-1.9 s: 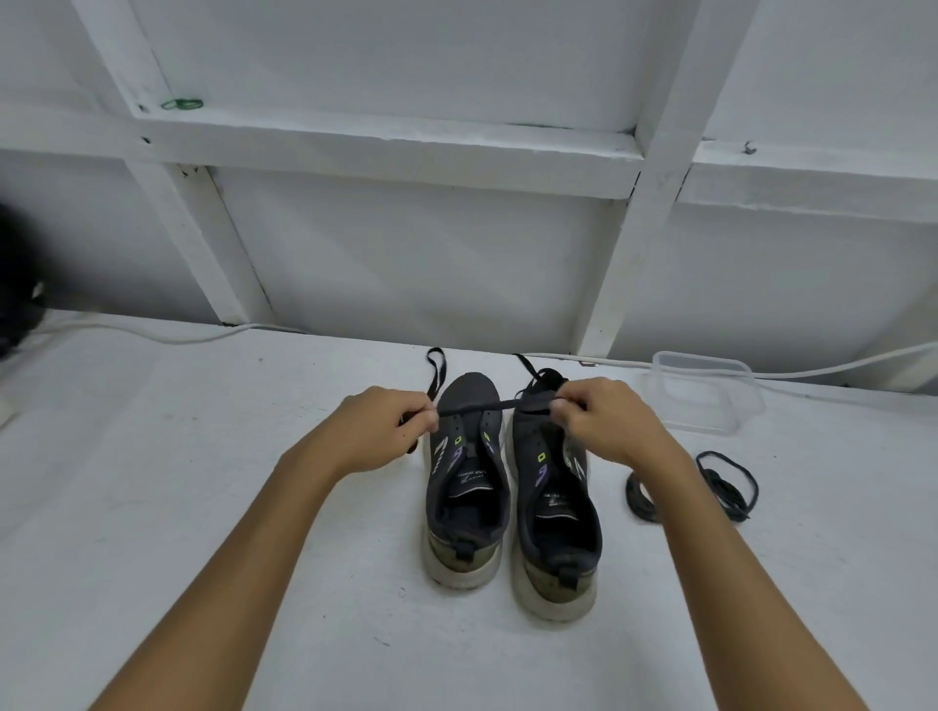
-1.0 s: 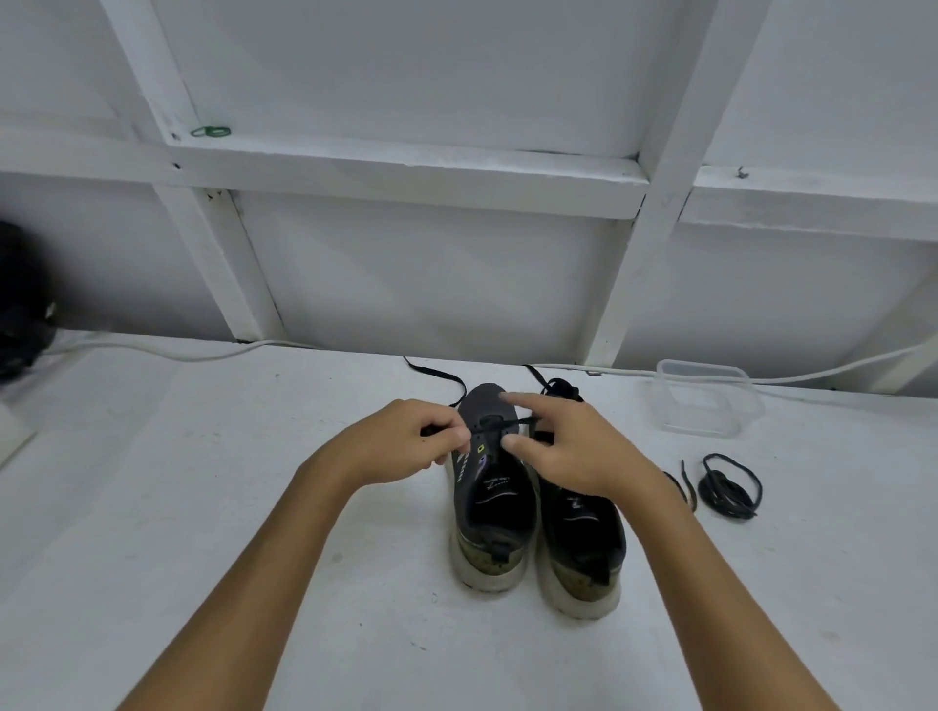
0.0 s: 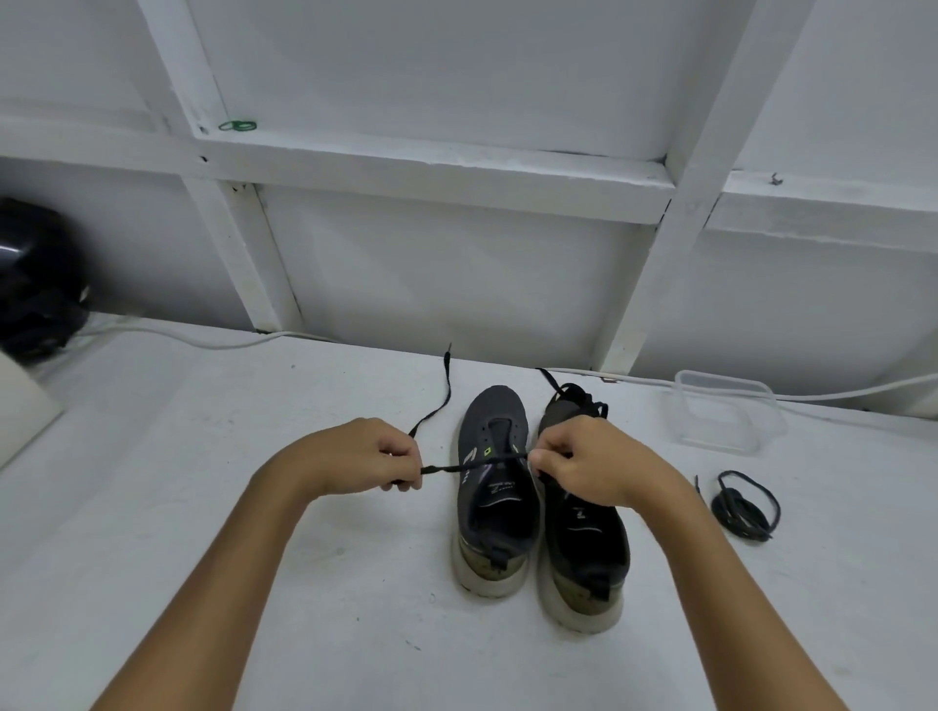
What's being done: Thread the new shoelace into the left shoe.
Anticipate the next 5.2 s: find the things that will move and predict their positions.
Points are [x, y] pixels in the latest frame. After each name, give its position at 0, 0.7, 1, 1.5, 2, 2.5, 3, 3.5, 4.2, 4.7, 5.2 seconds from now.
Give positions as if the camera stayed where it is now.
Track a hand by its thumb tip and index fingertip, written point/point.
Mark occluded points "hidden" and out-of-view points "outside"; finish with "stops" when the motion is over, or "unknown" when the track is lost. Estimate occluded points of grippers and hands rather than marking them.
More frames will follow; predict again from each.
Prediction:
dark grey sneaker: [495, 493] [495, 493] [495, 493] [495, 493] [495, 493] [495, 493] [495, 493] [495, 484] [417, 498] stops
flat black shoelace: [462, 466] [419, 466] [416, 439] [411, 438] [423, 442] [441, 413] [437, 443] [485, 426] [436, 433] [436, 433] [406, 411]
left hand: [415, 469]/[417, 491] [386, 452]/[386, 482] [402, 439]/[406, 474] [388, 437]/[404, 472] [393, 430]/[383, 471] [342, 438]/[343, 474] [409, 440]/[413, 473] [504, 490]/[469, 482] [407, 476]/[378, 494] [379, 400]/[398, 398] [392, 419]/[388, 408]
right hand: [532, 453]/[543, 478] [468, 429]/[465, 448] [426, 445]/[430, 462] [428, 445]/[412, 418] [466, 445]/[460, 415] [539, 390]/[540, 417] [467, 437]/[467, 451] [499, 483]/[544, 483] [434, 478]/[462, 497] [480, 381]/[469, 380] [443, 421]/[436, 426]

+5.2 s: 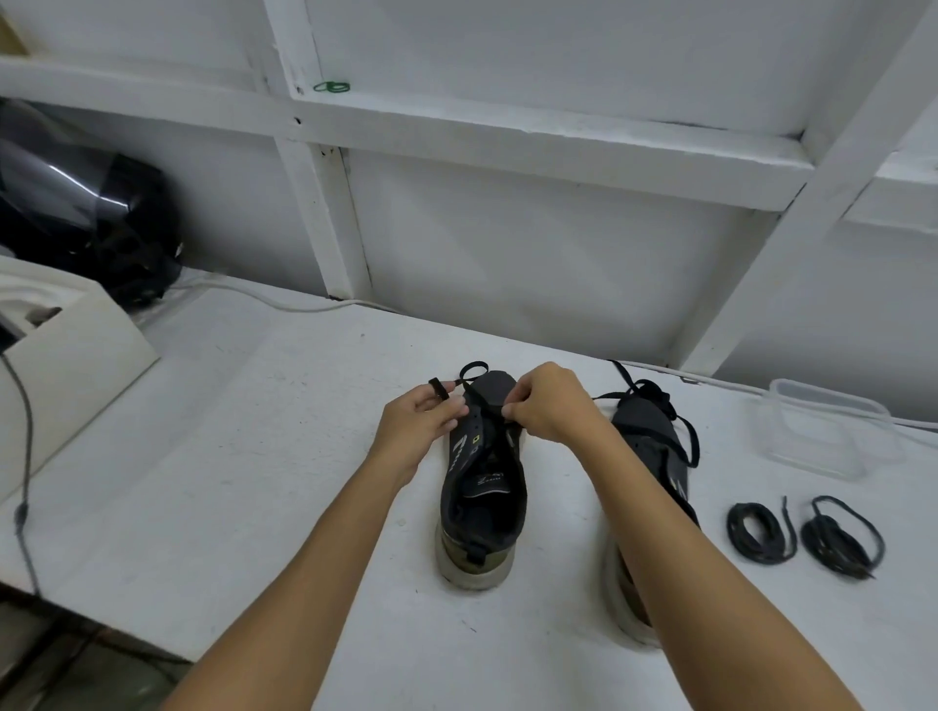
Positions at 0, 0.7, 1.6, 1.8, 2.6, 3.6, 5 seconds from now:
flat black shoelace: [476, 393] [475, 392] [503, 353] [508, 353] [516, 360] [525, 368] [536, 380]
left hand: [461, 400]/[458, 387] [466, 414]/[470, 407] [464, 415]/[470, 411] [464, 415]/[471, 412] [470, 412]/[465, 429] [485, 420]/[470, 434] [497, 418]/[499, 409]
right hand: [513, 406]/[507, 412] [494, 420]/[484, 421] [519, 392]/[515, 394] [498, 416]/[486, 420] [483, 421]/[474, 417] [490, 419]/[486, 418] [528, 411]/[540, 395]

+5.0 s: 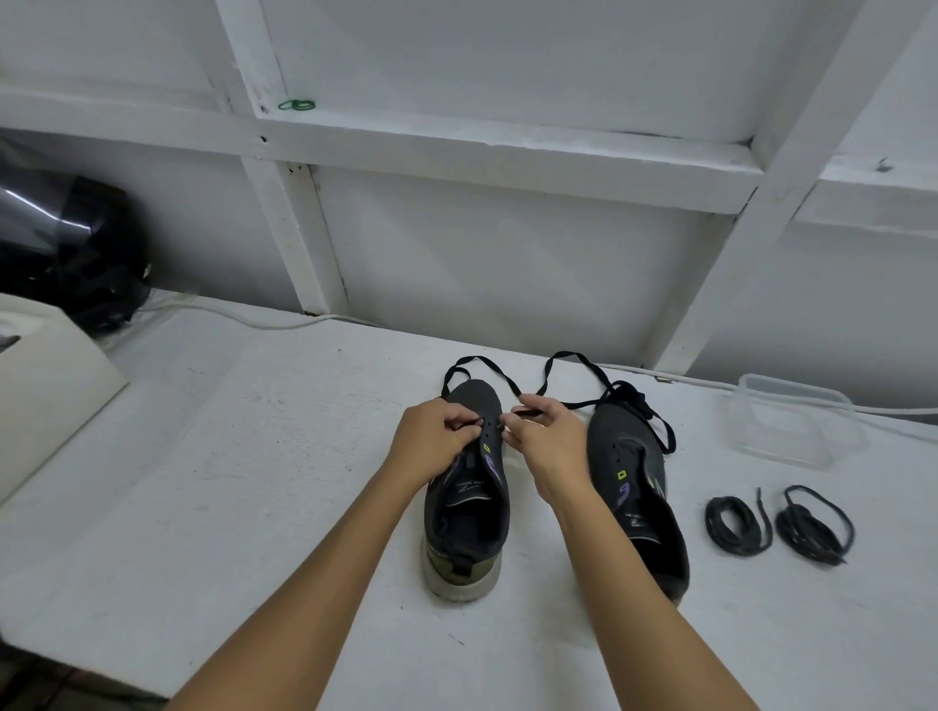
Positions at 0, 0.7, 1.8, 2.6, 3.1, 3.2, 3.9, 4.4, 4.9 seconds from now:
flat black shoelace: [513, 387] [518, 392] [522, 395] [516, 387] [514, 383] [514, 382] [511, 381] [499, 373] [509, 384]
left hand: [476, 426]/[478, 417] [483, 424]/[485, 417] [467, 427]/[470, 430] [464, 408]/[468, 413] [470, 445]/[480, 433] [466, 439]/[479, 427] [474, 409]/[474, 417] [496, 428]/[473, 439] [483, 433]/[466, 444]
right hand: [507, 418]/[518, 402] [502, 419]/[503, 413] [472, 436]/[519, 393] [483, 426]/[470, 405] [496, 404]/[485, 418] [496, 404]/[485, 417] [476, 402]/[468, 396] [478, 395]/[471, 404] [520, 292]/[507, 303]

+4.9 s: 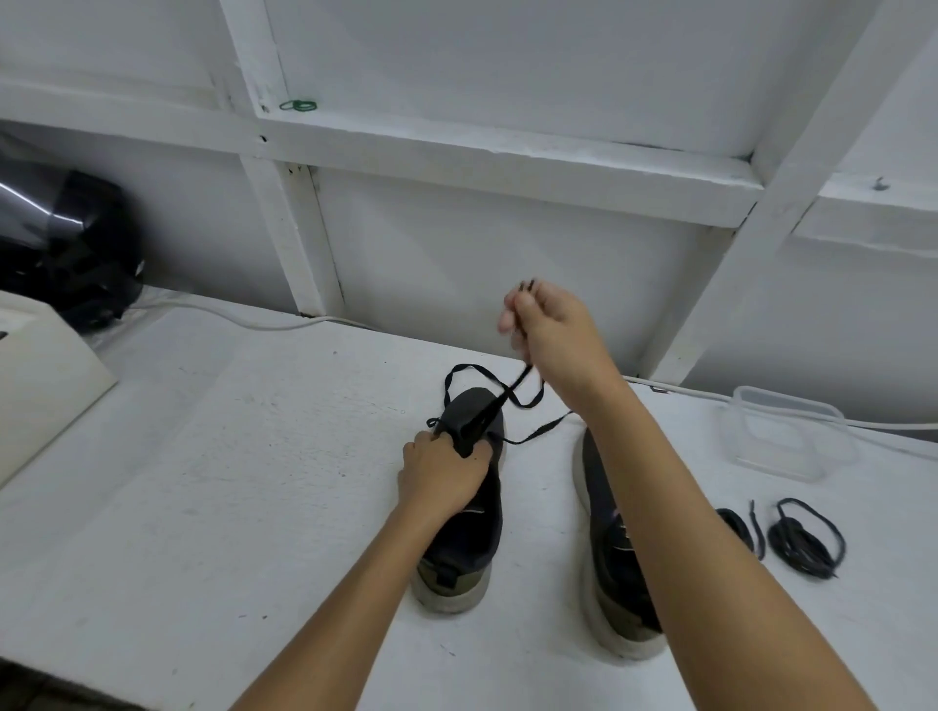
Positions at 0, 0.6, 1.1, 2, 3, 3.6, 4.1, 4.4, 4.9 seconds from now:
flat black shoelace: [507, 393] [479, 399] [500, 417] [509, 430] [488, 406] [492, 342] [487, 421] [495, 419] [493, 404]
left hand: [479, 441]/[461, 451] [485, 448]/[456, 457] [485, 448]/[457, 458] [484, 452]/[467, 420] [480, 464]/[443, 424] [480, 462]/[461, 440] [444, 396]/[439, 415] [449, 405]/[460, 410] [481, 364]/[490, 373]
right hand: [520, 301]/[507, 312] [479, 361]/[482, 394] [498, 380]/[508, 403] [503, 413]/[532, 439] [490, 384]/[505, 406] [526, 299]/[531, 321] [476, 434]/[495, 466] [473, 461]/[484, 459] [471, 463]/[486, 457]

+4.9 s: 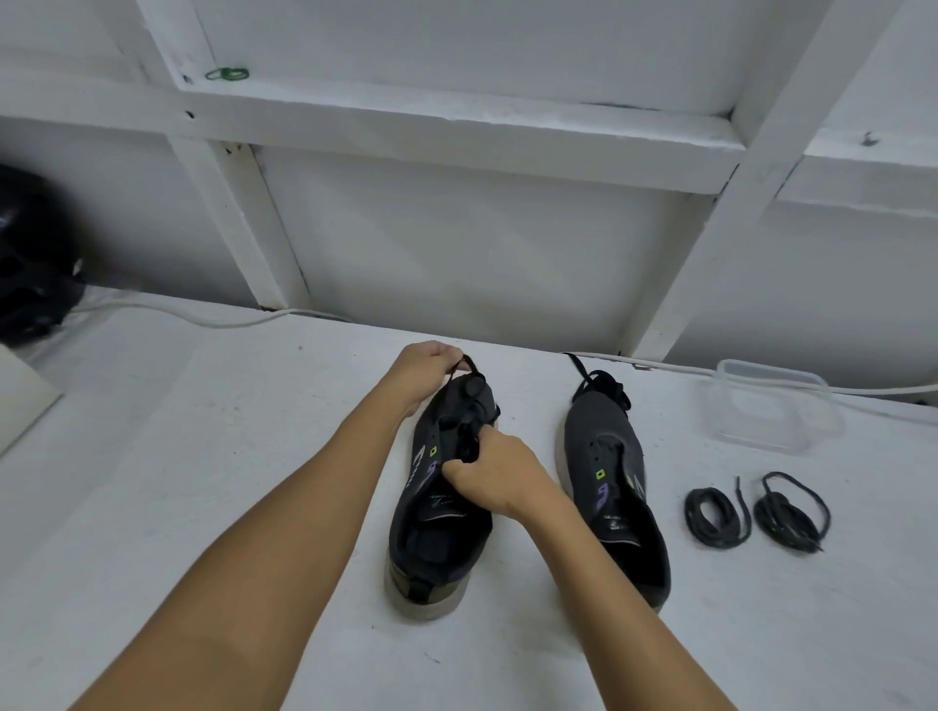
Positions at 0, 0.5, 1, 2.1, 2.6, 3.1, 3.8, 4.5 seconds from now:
dark grey sneaker: [443, 495] [439, 499] [450, 515] [452, 513] [447, 511] [438, 502] stops
flat black shoelace: [469, 396] [497, 387] [471, 356] [484, 262] [485, 276] [479, 362] [426, 388] [440, 378]
left hand: [455, 353]/[464, 362] [450, 412]/[441, 400] [472, 459]/[447, 451] [472, 455]/[433, 432] [472, 448]/[440, 430] [429, 375]/[434, 390] [421, 366]/[425, 385] [416, 410]/[432, 346]
right hand: [447, 461]/[464, 452] [490, 374]/[492, 413] [474, 319]/[490, 358] [515, 117]/[506, 174] [483, 161]/[486, 221] [509, 322]/[536, 375] [432, 417]/[427, 419] [441, 412]/[435, 431]

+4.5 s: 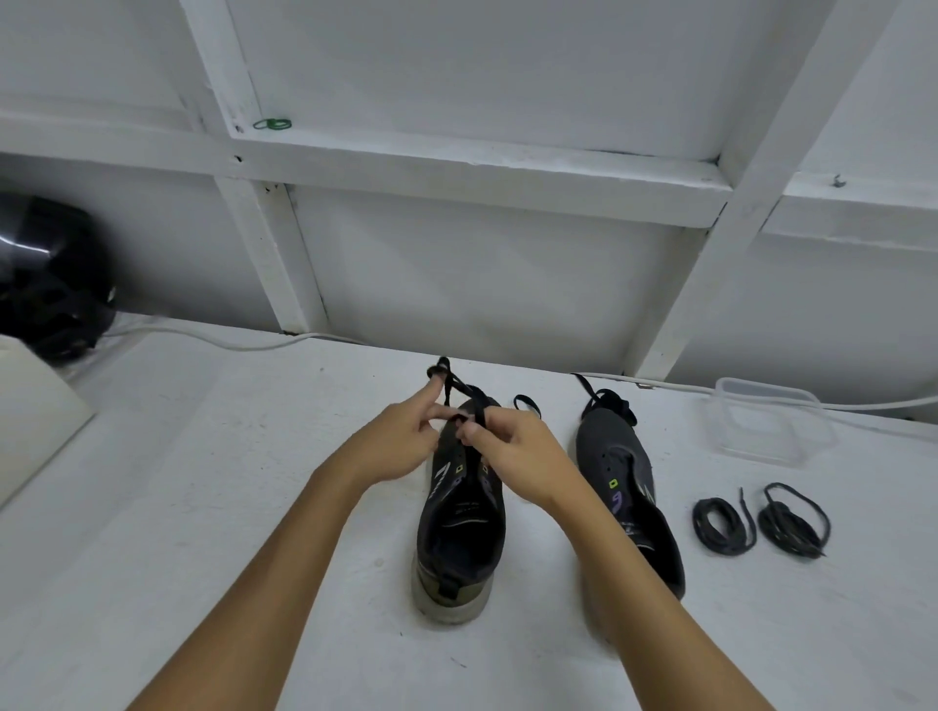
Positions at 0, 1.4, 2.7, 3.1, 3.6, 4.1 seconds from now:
flat black shoelace: [463, 393] [463, 440] [427, 408] [425, 382] [432, 380] [475, 402]
left hand: [440, 423]/[454, 365] [424, 449]/[426, 456] [406, 382]/[403, 409] [401, 380]/[401, 406] [411, 381]/[417, 405] [393, 436]/[401, 447]
right hand: [466, 424]/[460, 442] [507, 451]/[499, 452] [471, 369]/[462, 376] [444, 386]/[442, 404] [453, 380]/[444, 396] [505, 374]/[525, 355]

